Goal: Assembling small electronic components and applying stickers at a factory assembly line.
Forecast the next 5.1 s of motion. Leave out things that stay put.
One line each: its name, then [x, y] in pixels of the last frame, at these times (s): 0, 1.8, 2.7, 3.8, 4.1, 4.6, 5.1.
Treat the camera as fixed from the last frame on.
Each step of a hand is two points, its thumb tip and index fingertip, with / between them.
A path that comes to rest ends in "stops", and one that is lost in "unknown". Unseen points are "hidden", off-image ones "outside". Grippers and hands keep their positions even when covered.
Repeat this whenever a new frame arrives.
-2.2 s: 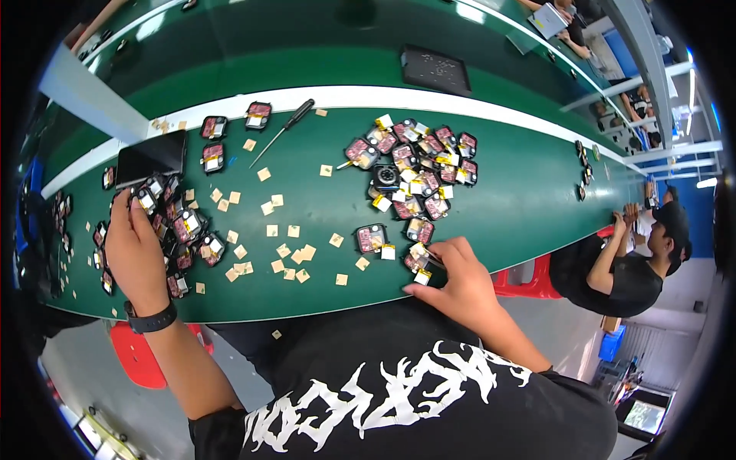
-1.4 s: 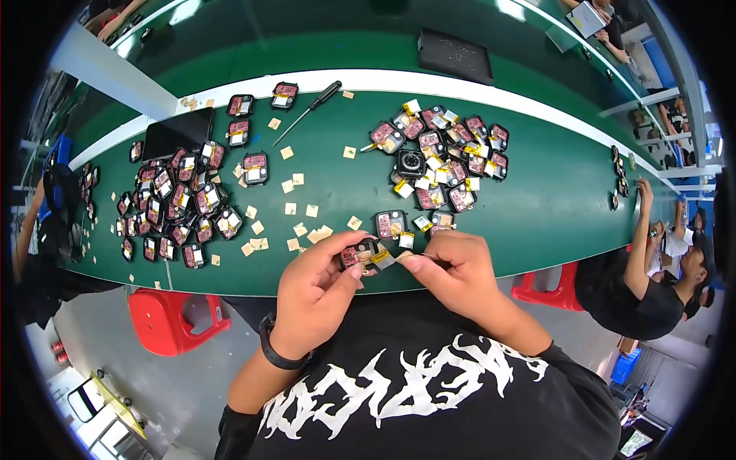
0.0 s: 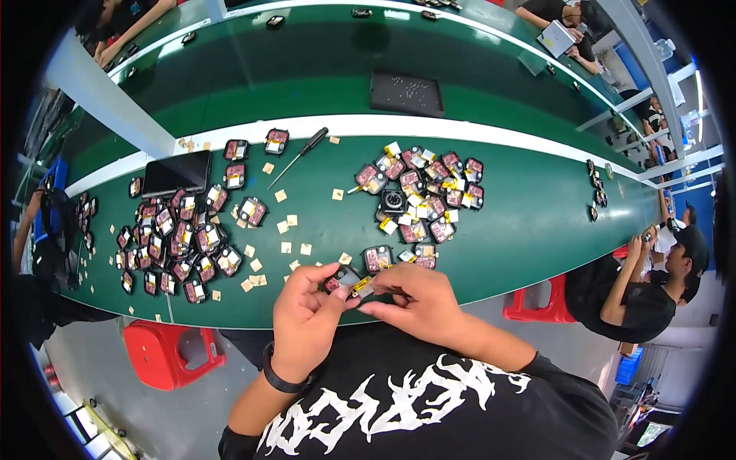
black plastic tray: [406, 92] [406, 92] [344, 92] [560, 180] [582, 177] stops
metal tweezers: [385, 293] hidden hidden hidden hidden [462, 236] hidden
black watch case with battery: [346, 284] [349, 294] [323, 313] [322, 296] [322, 291] [317, 283] [310, 233]
left hand: [341, 290]/[336, 266] [344, 311]/[343, 287] [328, 315]/[333, 298] [315, 299]/[315, 279] [321, 304]/[315, 272] [322, 292]/[313, 262] [315, 258]/[291, 196]
right hand: [370, 308]/[374, 283] [336, 303]/[353, 288] [352, 119]/[366, 103] [549, 194]/[564, 210] [573, 185]/[581, 198] [464, 239]/[472, 233] [411, 286]/[413, 262]

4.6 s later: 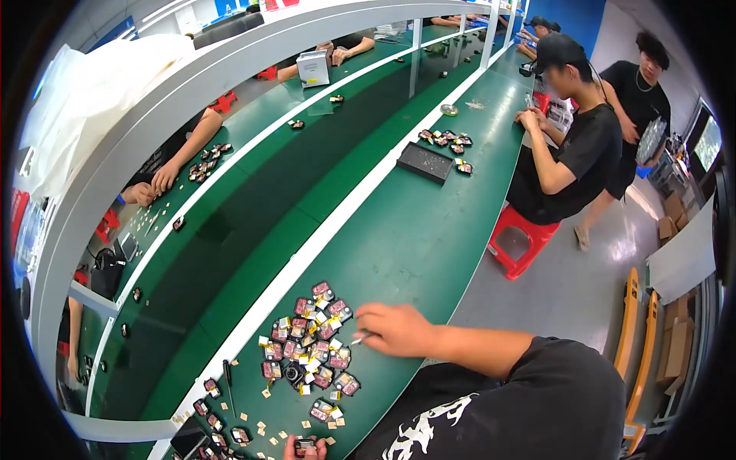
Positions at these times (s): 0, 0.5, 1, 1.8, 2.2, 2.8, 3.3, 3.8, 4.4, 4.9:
metal tweezers: [360, 338] hidden hidden hidden [353, 408] [333, 398] [333, 407] [334, 405] [335, 410] [341, 409]
black watch case with battery: [306, 445] [253, 442] [251, 455] hidden hidden hidden hidden hidden hidden hidden
black watch case with battery: [346, 384] [346, 384] [349, 379] [345, 377] [327, 408] [325, 410] [324, 411] [319, 417] [315, 427] [319, 429]
left hand: [312, 449]/[294, 435] [265, 453]/[232, 429] outside/[228, 445] outside [319, 426]/[321, 398] [335, 418]/[311, 406] [333, 419]/[320, 410] [333, 421]/[303, 408] [326, 425]/[315, 415] [330, 426]/[323, 419]
right hand: [364, 339]/[365, 329] [365, 396]/[345, 388] [355, 383]/[345, 365] [356, 381]/[345, 358] [345, 419]/[330, 393] [341, 401]/[346, 394] [347, 406]/[345, 403] [328, 425]/[319, 410] [335, 422]/[328, 417] [336, 423]/[336, 417]

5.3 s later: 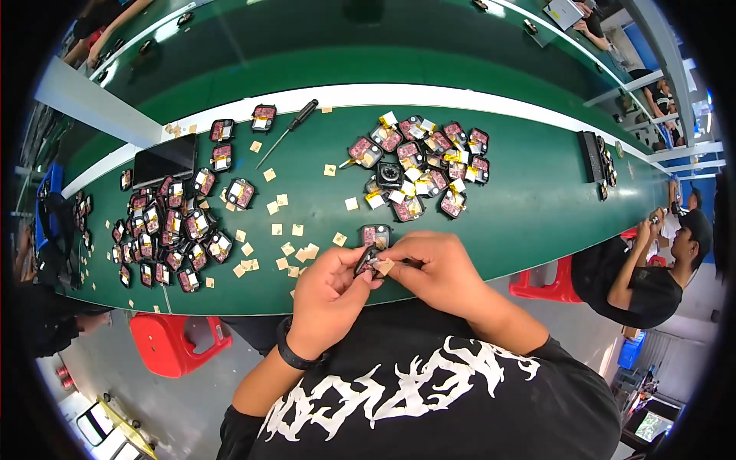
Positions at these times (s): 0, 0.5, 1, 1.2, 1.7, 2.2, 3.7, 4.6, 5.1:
metal tweezers: [408, 262] [408, 276] [408, 289] [408, 295] [412, 300] hidden [385, 246] [385, 256] [385, 262]
black watch case with battery: [368, 261] [372, 278] [373, 292] [380, 303] [368, 321] [369, 331] [294, 303] hidden hidden
black watch case with battery: [376, 236] [376, 236] [376, 236] [376, 236] [376, 236] [376, 236] [379, 245] [334, 282] [333, 263]
tan square sticker backing: [385, 266] [387, 274] [389, 283] [385, 306] [399, 309] [411, 324] [370, 261] [332, 298] [360, 257]
left hand: [367, 274]/[371, 253] [373, 294]/[381, 266] [375, 304]/[382, 273] [373, 316]/[382, 282] [365, 332]/[374, 298] [355, 348]/[372, 297] [294, 308]/[293, 279] [327, 285]/[329, 250] [337, 272]/[333, 244]
right hand: [386, 267]/[383, 258] [384, 284]/[398, 280] [391, 293]/[386, 283] [394, 305]/[394, 295] [383, 329]/[389, 322] [392, 336]/[383, 318] [375, 259]/[389, 224] [337, 299]/[335, 258] [371, 267]/[396, 270]

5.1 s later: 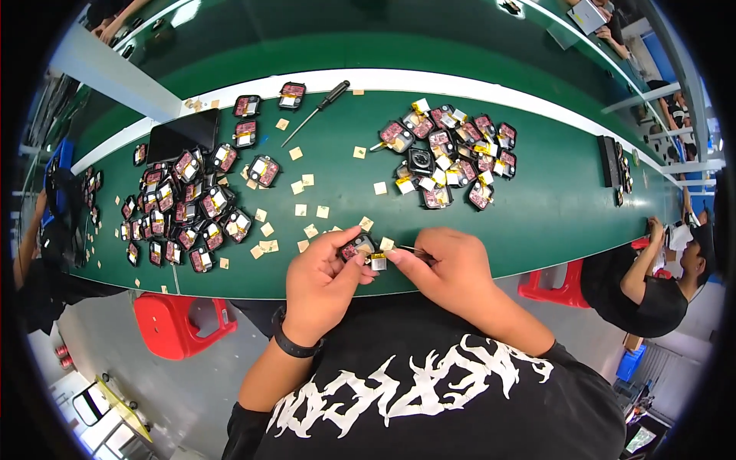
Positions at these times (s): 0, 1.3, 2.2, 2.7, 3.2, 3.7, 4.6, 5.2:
metal tweezers: [412, 250] [399, 257] [397, 247] [399, 240] [391, 215] [384, 217] [379, 256] [465, 198]
black watch case with battery: [359, 248] [352, 246] [357, 244] [361, 241] [357, 244] [349, 246] [361, 240] [358, 269]
left hand: [361, 258]/[359, 229] [353, 248]/[353, 233] [357, 250]/[361, 234] [358, 251]/[362, 232] [356, 258]/[362, 238] [350, 257]/[352, 232] [352, 246]/[363, 221] [345, 285]/[361, 244]
right hand: [397, 255]/[422, 259] [379, 265]/[378, 243] [375, 251]/[373, 242] [373, 248]/[375, 245] [365, 243]/[377, 236] [357, 240]/[363, 231] [397, 244]/[376, 239] [443, 225]/[442, 219]

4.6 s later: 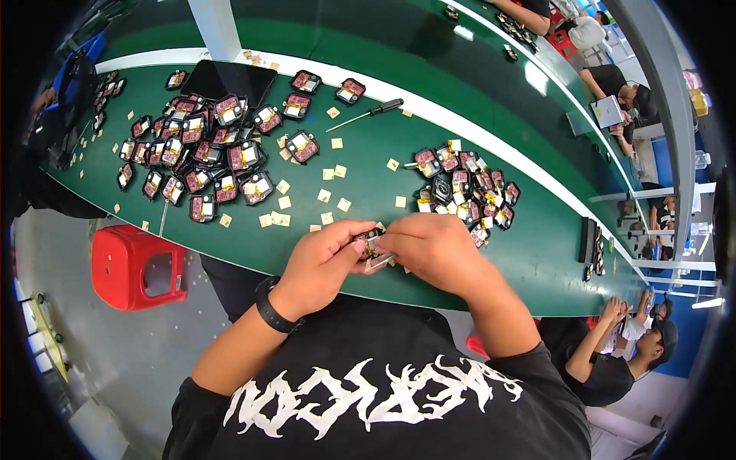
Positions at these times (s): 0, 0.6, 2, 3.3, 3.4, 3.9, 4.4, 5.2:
metal tweezers: [381, 261] [474, 231] [444, 198] hidden hidden [387, 236] [385, 248] hidden
black watch case with battery: [370, 242] [378, 262] [172, 124] hidden hidden hidden hidden hidden
black watch case with battery: [442, 187] [442, 187] [447, 189] [378, 232] [372, 233] [372, 234] [367, 244] [366, 236]
left hand: [359, 245]/[374, 226] [357, 275]/[384, 241] [180, 131]/[170, 104] [366, 235]/[373, 217] [363, 236]/[367, 220] [367, 240]/[364, 226] [358, 249]/[358, 232] [360, 246]/[366, 226]
right hand: [399, 255]/[385, 245] [450, 248]/[449, 243] [443, 202]/[450, 184] [415, 231]/[417, 236] [409, 238]/[421, 255] [394, 250]/[403, 249] [386, 263]/[392, 256] [386, 256]/[384, 245]

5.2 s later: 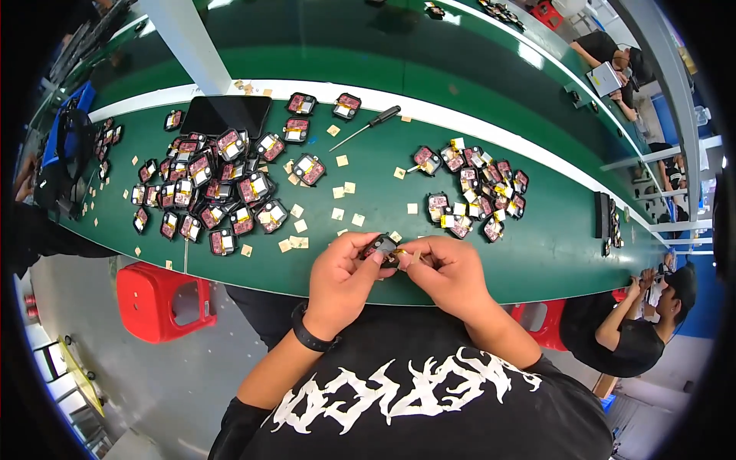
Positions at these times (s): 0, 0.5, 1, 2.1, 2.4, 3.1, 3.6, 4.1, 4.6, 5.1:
metal tweezers: hidden hidden [409, 264] [425, 249] [422, 234] [417, 229] [405, 249] hidden hidden hidden
black watch case with battery: [382, 248] [379, 250] [381, 249] [385, 246] [385, 250] [382, 247] [387, 266] [383, 289] [220, 200] [177, 164]
black watch case with battery: [427, 160] [427, 160] [427, 160] [427, 160] [427, 160] [427, 160] [427, 160] [427, 160] [428, 162] [428, 183]
left hand: [378, 257]/[381, 237] [380, 254]/[382, 240] [380, 252]/[381, 243] [381, 255]/[386, 241] [383, 259]/[387, 244] [386, 258]/[388, 237] [385, 276]/[390, 253] [375, 308]/[386, 263] [218, 210]/[213, 199] [184, 164]/[169, 153]
right hand: [404, 264]/[401, 253] [401, 259]/[399, 251] [400, 272]/[396, 250] [397, 256]/[396, 247] [394, 245]/[401, 242] [390, 245]/[399, 243] [403, 267]/[408, 264] [403, 289]/[406, 285] [435, 184]/[436, 154] [429, 204]/[430, 171]

